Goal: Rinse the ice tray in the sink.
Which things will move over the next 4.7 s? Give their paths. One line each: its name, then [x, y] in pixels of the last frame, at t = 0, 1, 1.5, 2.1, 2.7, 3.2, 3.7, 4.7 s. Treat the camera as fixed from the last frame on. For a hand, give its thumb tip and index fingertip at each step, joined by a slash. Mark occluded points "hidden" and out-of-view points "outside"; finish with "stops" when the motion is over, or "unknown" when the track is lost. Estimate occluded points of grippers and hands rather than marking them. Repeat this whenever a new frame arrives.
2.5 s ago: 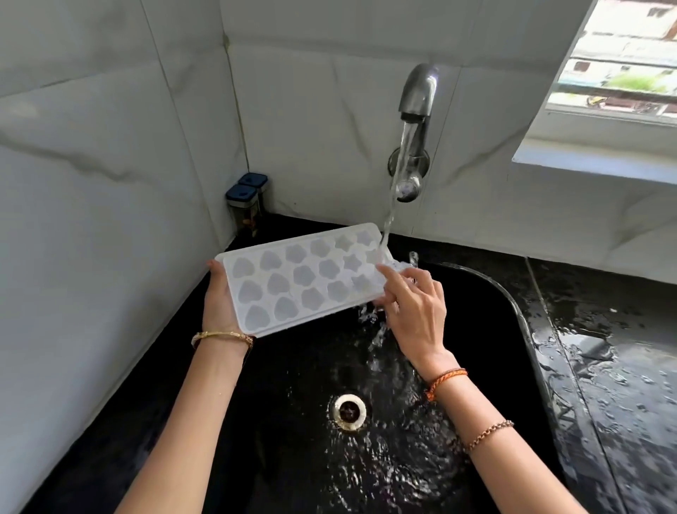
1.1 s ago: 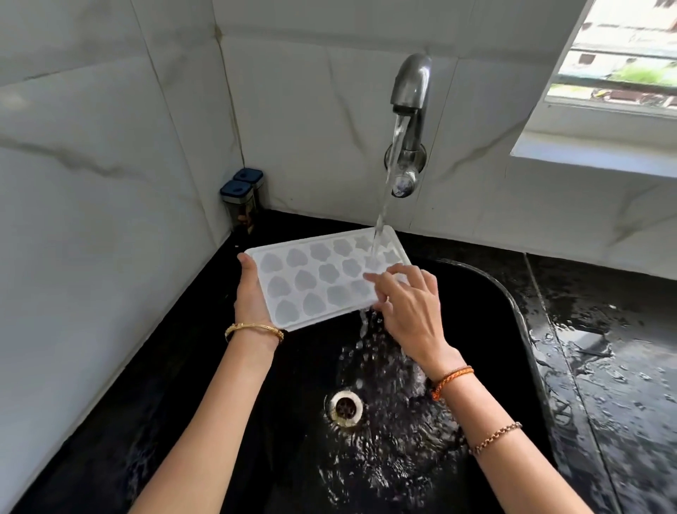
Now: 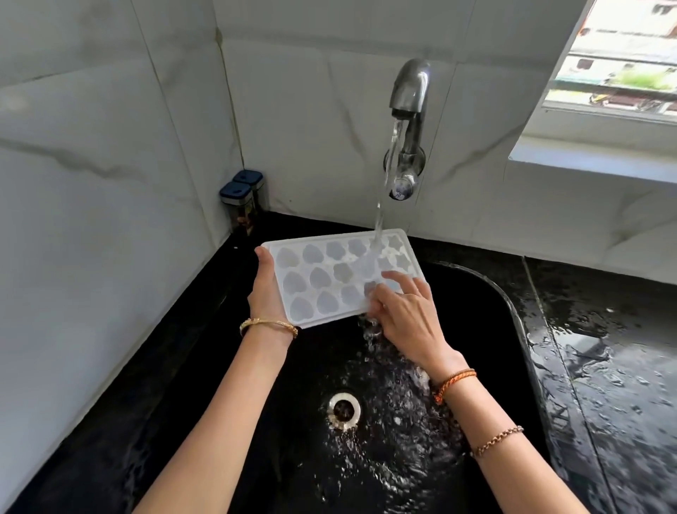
white plastic ice tray: [343, 276] [369, 255] [365, 246] [376, 253] [383, 243] [382, 249] [382, 257] [386, 299]
left hand: [262, 244]/[294, 255] [288, 232]/[319, 240] [288, 226]/[318, 235] [301, 224]/[330, 238] [309, 218]/[338, 230] [306, 225]/[334, 236] [319, 228]/[344, 247] [307, 263]/[340, 274]
right hand: [372, 307]/[376, 302] [378, 292]/[385, 285] [380, 287]/[378, 283] [359, 302]/[363, 294] [376, 289]/[379, 286] [372, 294]/[373, 291] [372, 314]/[348, 298] [386, 263]/[410, 255]

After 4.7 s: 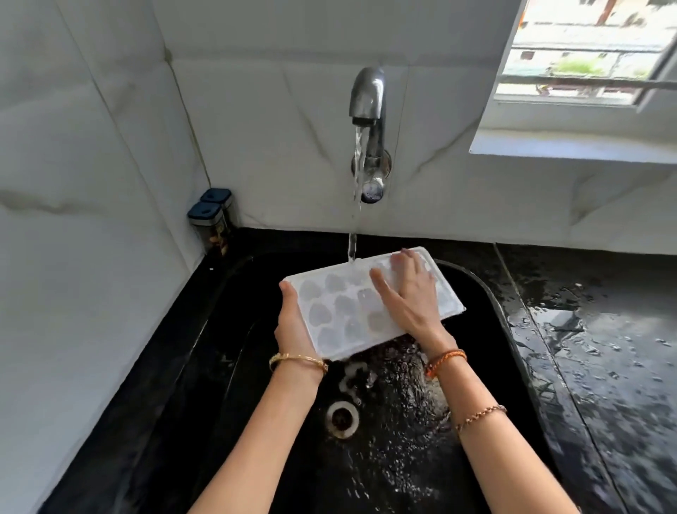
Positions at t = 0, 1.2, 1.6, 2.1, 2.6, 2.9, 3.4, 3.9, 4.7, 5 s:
white plastic ice tray: [370, 302] [360, 337] [354, 337] [356, 308] [368, 307] [329, 308] [333, 315] [338, 324] [339, 316] [358, 320]
left hand: [287, 277]/[321, 283] [298, 301]/[318, 319] [323, 317]/[331, 328] [299, 293]/[303, 314] [291, 286]/[313, 293] [241, 288]/[278, 287] [257, 331]/[293, 328] [286, 344]/[310, 340] [269, 320]/[290, 326] [259, 308]/[301, 309]
right hand: [366, 267]/[388, 256] [330, 302]/[356, 275] [361, 285]/[356, 283] [302, 268]/[294, 262] [294, 273]/[287, 263] [386, 243]/[384, 242] [356, 307]/[380, 278] [410, 266]/[433, 253] [407, 288]/[395, 290] [447, 284]/[421, 296]

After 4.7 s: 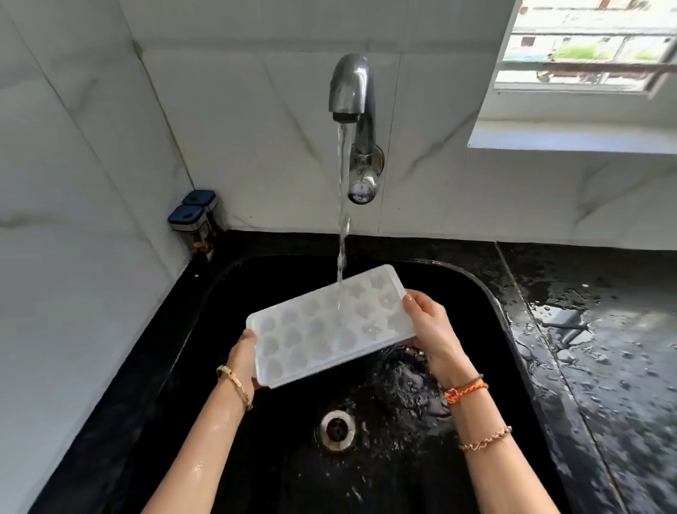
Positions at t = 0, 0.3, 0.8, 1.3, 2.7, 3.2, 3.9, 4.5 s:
white plastic ice tray: [330, 325] [350, 331] [352, 317] [363, 322] [352, 337] [345, 316] [352, 338] [320, 318]
left hand: [256, 330]/[278, 336] [245, 318]/[290, 318] [271, 286]/[307, 293] [302, 304]/[319, 300] [304, 324]/[319, 326] [275, 325]/[309, 328] [277, 318]/[302, 330] [233, 304]/[265, 307]
right hand: [402, 296]/[389, 297] [445, 291]/[416, 304] [413, 283]/[405, 266] [303, 306]/[328, 271] [324, 282]/[338, 265] [278, 356]/[271, 331] [424, 312]/[421, 290] [383, 280]/[369, 278]

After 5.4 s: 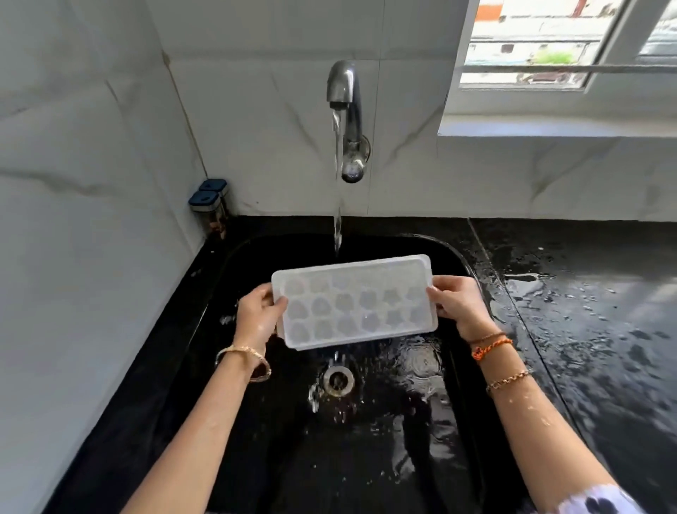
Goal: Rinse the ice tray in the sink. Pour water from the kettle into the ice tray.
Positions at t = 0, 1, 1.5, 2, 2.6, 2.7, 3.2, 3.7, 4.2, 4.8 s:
white plastic ice tray: [355, 302] [357, 310] [312, 243] [347, 298] [340, 275] [350, 276] [372, 293] [393, 300] outside outside
left hand: [283, 297]/[286, 286] [278, 313]/[276, 312] [243, 265]/[241, 256] [275, 293]/[274, 286] [274, 288]/[268, 284] [278, 280]/[272, 274] [295, 308]/[291, 307] [320, 270]/[319, 261] [576, 289]/[580, 295] outside
right hand: [425, 289]/[418, 283] [439, 326]/[433, 317] [380, 179]/[378, 180] [340, 154]/[342, 159] [421, 281]/[414, 267] [423, 285]/[422, 270] [463, 294]/[459, 285] [481, 286]/[481, 280] outside outside

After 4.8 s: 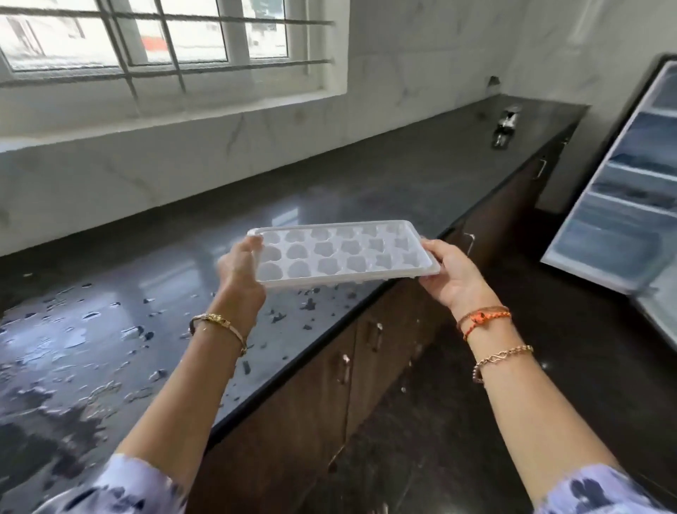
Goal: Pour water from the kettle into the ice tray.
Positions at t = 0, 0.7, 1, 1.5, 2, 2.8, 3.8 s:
white plastic ice tray: [341, 253] [491, 178] [508, 155] [496, 137] [491, 137] [480, 147] [485, 144]
left hand: [264, 239]/[264, 242] [458, 171]/[450, 166] [481, 151]/[475, 150] [474, 130]/[467, 136] [473, 133]/[471, 135] [470, 137]/[462, 141] [468, 143]/[472, 143]
right hand: [415, 242]/[407, 239] [534, 175]/[530, 178] [542, 153]/[543, 147] [524, 134]/[519, 130] [510, 135]/[504, 130] [508, 103]/[503, 110] [501, 96]/[507, 89]

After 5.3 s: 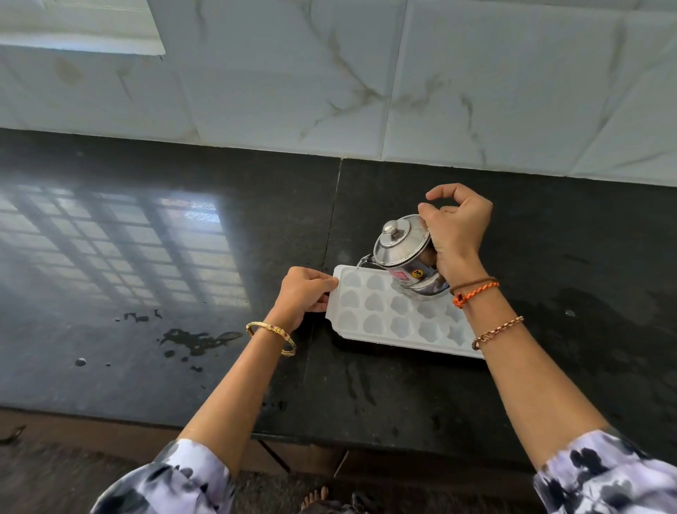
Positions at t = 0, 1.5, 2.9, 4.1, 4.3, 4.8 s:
small steel kettle: [413, 256] [448, 260] [474, 265] [501, 272] [502, 271] [510, 269]
right hand: [424, 205]/[426, 195] [458, 209]/[459, 199] [490, 215]/[490, 205] [521, 222]/[522, 210] [523, 222]/[524, 209] [530, 220]/[533, 208]

